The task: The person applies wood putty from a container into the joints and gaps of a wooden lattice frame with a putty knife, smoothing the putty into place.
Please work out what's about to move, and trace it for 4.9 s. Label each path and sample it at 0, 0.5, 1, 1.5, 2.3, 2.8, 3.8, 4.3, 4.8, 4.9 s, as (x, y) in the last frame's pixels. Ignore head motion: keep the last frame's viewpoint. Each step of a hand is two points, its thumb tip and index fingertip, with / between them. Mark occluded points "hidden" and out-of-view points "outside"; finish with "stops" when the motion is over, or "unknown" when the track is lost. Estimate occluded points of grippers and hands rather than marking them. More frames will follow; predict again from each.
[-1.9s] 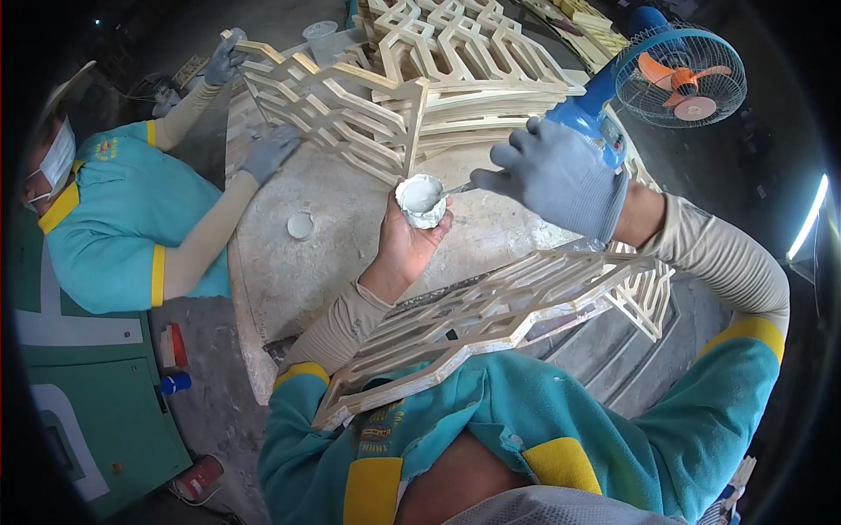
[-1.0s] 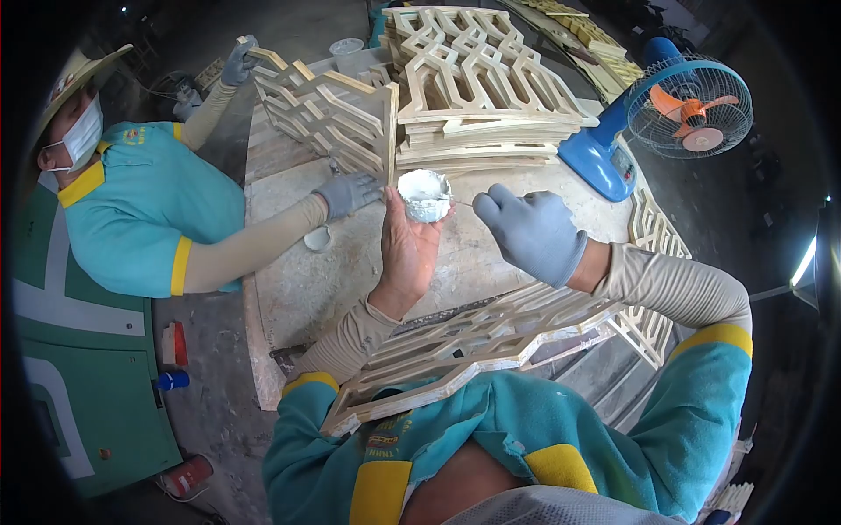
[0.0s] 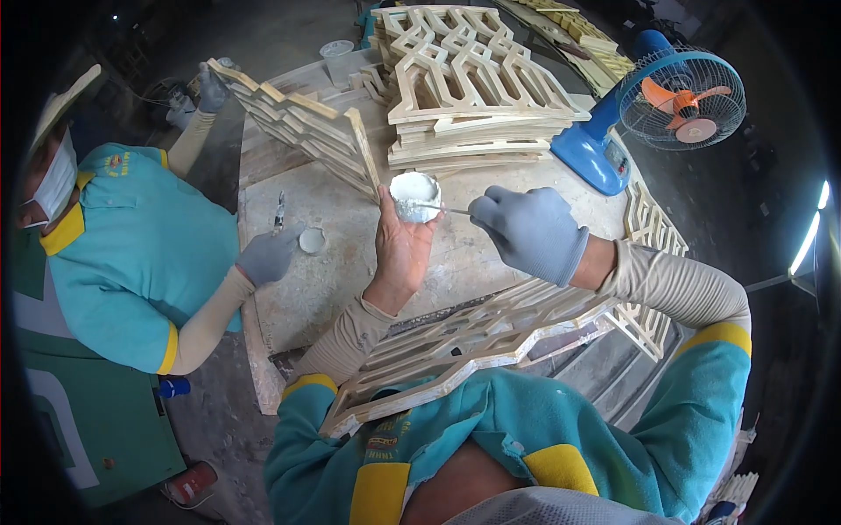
small cup of white putty: (415, 197) (426, 199) (426, 198) (427, 200) (440, 213) (439, 216) (424, 223) (426, 222) (440, 233) (445, 237)
narrow metal putty knife: (465, 213) (465, 207) (467, 206) (473, 210) (485, 199) (482, 194) (485, 221) (484, 218) (470, 229) (474, 238)
left hand: (380, 189)/(414, 180) (396, 198)/(407, 182) (392, 196)/(409, 181) (384, 193)/(421, 178) (403, 193)/(449, 195) (408, 193)/(451, 197) (404, 205)/(433, 198) (398, 203)/(424, 200) (417, 206)/(449, 217) (421, 207)/(452, 214)
right hand: (491, 226)/(485, 215) (498, 226)/(490, 213) (502, 226)/(493, 211) (507, 221)/(498, 210) (518, 207)/(510, 198) (517, 199)/(509, 189) (518, 228)/(514, 217) (512, 227)/(510, 215) (492, 229)/(502, 225) (487, 231)/(504, 240)

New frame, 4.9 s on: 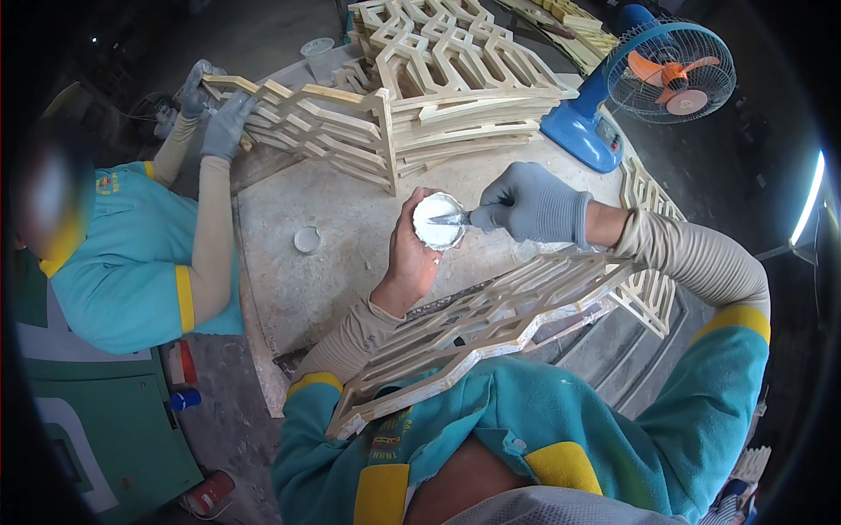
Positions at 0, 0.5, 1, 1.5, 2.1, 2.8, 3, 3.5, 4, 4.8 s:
small cup of white putty: (439, 220) (430, 217) (430, 214) (430, 216) (450, 201) (422, 217) (430, 220) (423, 206) (431, 212) (452, 217)
narrow metal putty knife: (468, 219) (474, 192) (487, 191) (462, 215) (477, 193) (473, 208) (472, 212) (467, 197) (467, 191) (464, 203)
left hand: (413, 192)/(444, 197) (414, 198)/(442, 197) (405, 194)/(433, 194) (402, 198)/(424, 193) (454, 212)/(459, 188) (440, 232)/(427, 206) (454, 236)/(436, 204) (436, 226)/(409, 197) (446, 237)/(418, 202) (468, 235)/(443, 199)
right hand: (481, 211)/(499, 219) (520, 201)/(484, 186) (531, 193)/(486, 173) (502, 213)/(498, 204) (507, 194)/(504, 187) (489, 204)/(489, 200) (490, 211)/(496, 209) (490, 202)/(483, 198) (490, 197)/(477, 189) (491, 209)/(487, 205)

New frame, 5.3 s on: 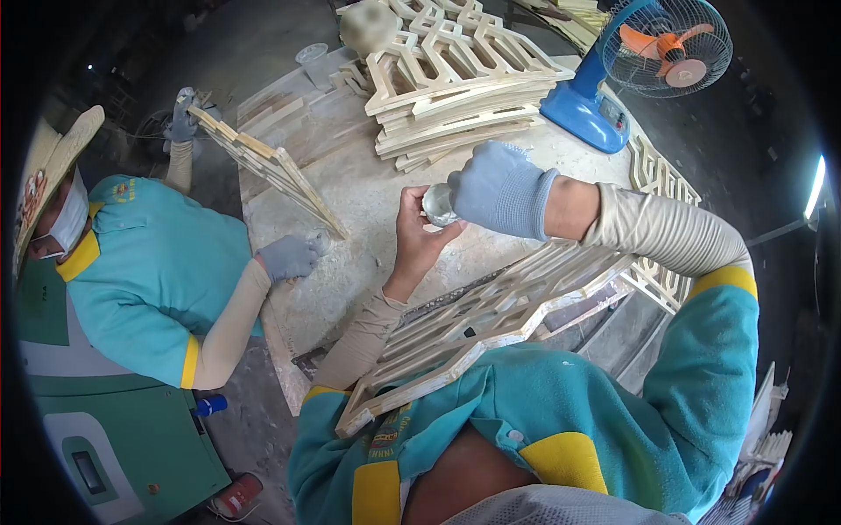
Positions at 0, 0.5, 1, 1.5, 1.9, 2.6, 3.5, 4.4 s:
narrow metal putty knife: (449, 201) (453, 199) (457, 179) (460, 173) (454, 183) (462, 179) (451, 185) (456, 178)
left hand: (466, 222)/(437, 190) (453, 214)/(424, 191) (468, 219)/(435, 189) (467, 215)/(429, 187) (458, 214)/(419, 184) (468, 217)/(428, 187) (472, 223)/(435, 189) (473, 224)/(439, 189)
right hand: (484, 199)/(479, 195) (488, 192)/(483, 190) (493, 184)/(488, 176) (495, 178)/(492, 171) (485, 182)/(485, 176) (495, 176)/(493, 170) (486, 186)/(487, 175) (489, 179)/(489, 170)

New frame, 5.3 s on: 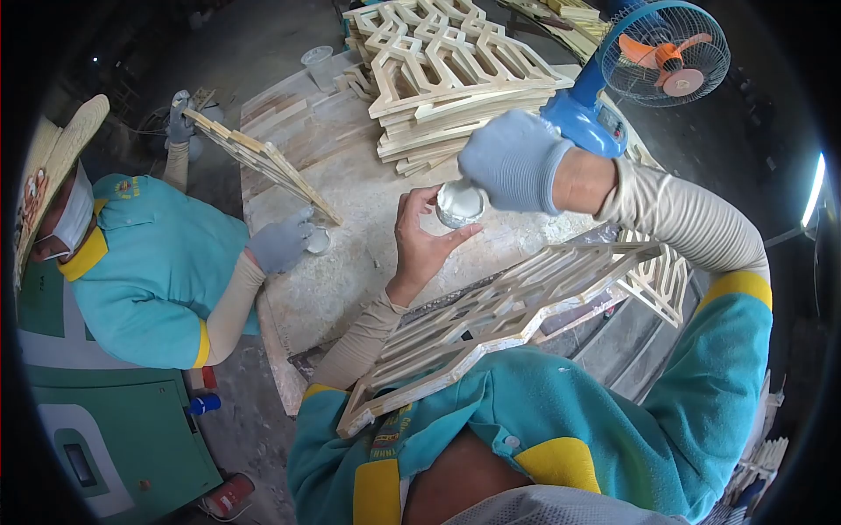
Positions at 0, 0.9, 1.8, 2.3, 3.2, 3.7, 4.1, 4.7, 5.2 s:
small cup of white putty: (461, 205) (469, 206) (466, 204) (468, 207) (477, 212) stops
narrow metal putty knife: (465, 184) (468, 188) (474, 193) (479, 194) (473, 193) (484, 200) (489, 208) (497, 202) (488, 193)
left hand: (475, 226)/(442, 191) (484, 229)/(450, 193) (483, 229)/(449, 191) (485, 231)/(454, 196) (489, 235)/(460, 195) stops
right hand: (496, 179)/(497, 173) (498, 180)/(499, 169) (492, 188)/(501, 180) (508, 186)/(508, 177) (504, 185)/(504, 174) (520, 195)/(516, 184) (506, 202)/(512, 192) (521, 197)/(524, 186) (525, 185)/(520, 179)

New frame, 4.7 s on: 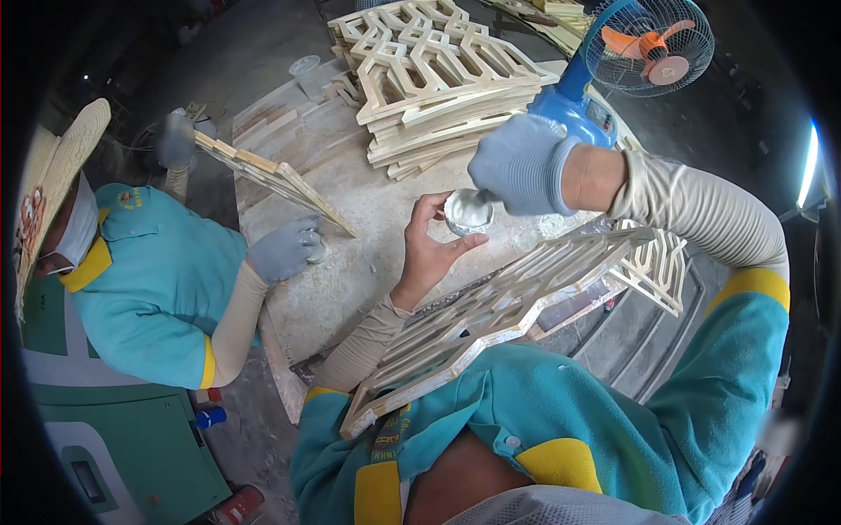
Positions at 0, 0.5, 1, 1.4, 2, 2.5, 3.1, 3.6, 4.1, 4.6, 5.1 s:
small cup of white putty: (468, 213) (468, 209) (461, 204) (465, 205) (464, 205) (475, 212) (466, 210) (482, 231) (475, 218) (483, 221) (483, 225)
narrow metal putty knife: (485, 197) (476, 189) (470, 178) (478, 196) (482, 187) (470, 192) (486, 197) (489, 205) (491, 213) (499, 199) hidden
left hand: (481, 238)/(455, 200) (482, 235)/(454, 198) (479, 229)/(446, 192) (481, 228)/(448, 193) (478, 229)/(449, 194) (487, 235)/(460, 197) (482, 233)/(453, 198) (497, 249)/(472, 207) (490, 245)/(466, 204) (493, 245)/(468, 206) (497, 248)/(476, 211)
right hand: (508, 190)/(511, 180) (512, 179)/(506, 173) (504, 179)/(505, 174) (511, 191)/(509, 184) (510, 190)/(508, 181) (510, 184)/(506, 179) (519, 195)/(518, 184) (511, 209)/(507, 202) (525, 206)/(517, 198) (526, 195)/(522, 183) (522, 218)/(520, 208)

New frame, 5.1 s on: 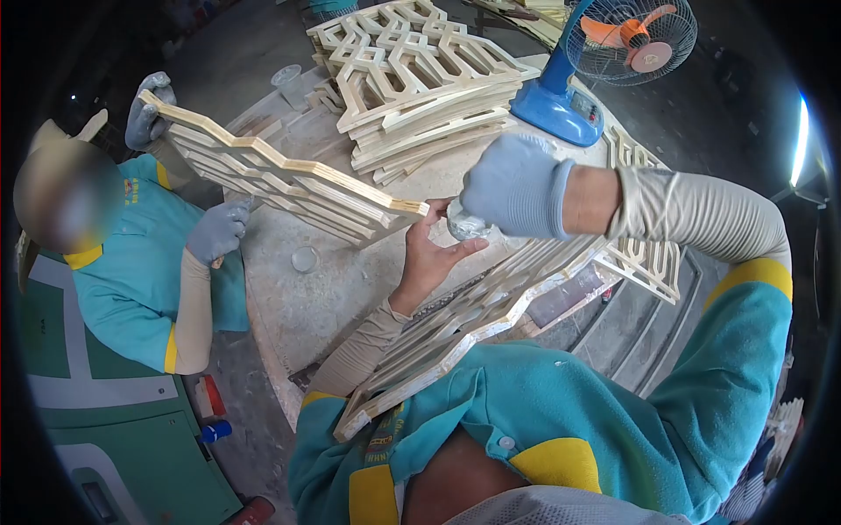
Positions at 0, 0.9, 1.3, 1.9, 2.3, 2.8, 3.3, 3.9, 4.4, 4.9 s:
small cup of white putty: (467, 220) (474, 228) (486, 230) (475, 223) (477, 223) (475, 224) (455, 214) (449, 206) (444, 199) (451, 198)
narrow metal putty knife: hidden hidden (491, 208) (490, 205) (489, 203) (488, 200) (504, 200) (518, 193) (478, 183) (513, 182)
left hand: (482, 243)/(459, 207) (488, 249)/(470, 207) (495, 257)/(480, 213) (490, 249)/(468, 206) (493, 248)/(469, 205) (482, 252)/(472, 207) (448, 232)/(452, 198) (453, 229)/(442, 184) (449, 224)/(437, 179) (463, 224)/(442, 177)
right hand: (502, 208)/(500, 199) (503, 210)/(499, 202) (522, 190)/(517, 182) (515, 204)/(513, 199) (511, 198)/(504, 192) (530, 186)/(512, 188) (555, 184)/(534, 178) (551, 194)/(537, 189) (554, 178)/(485, 177) (541, 184)/(524, 177)

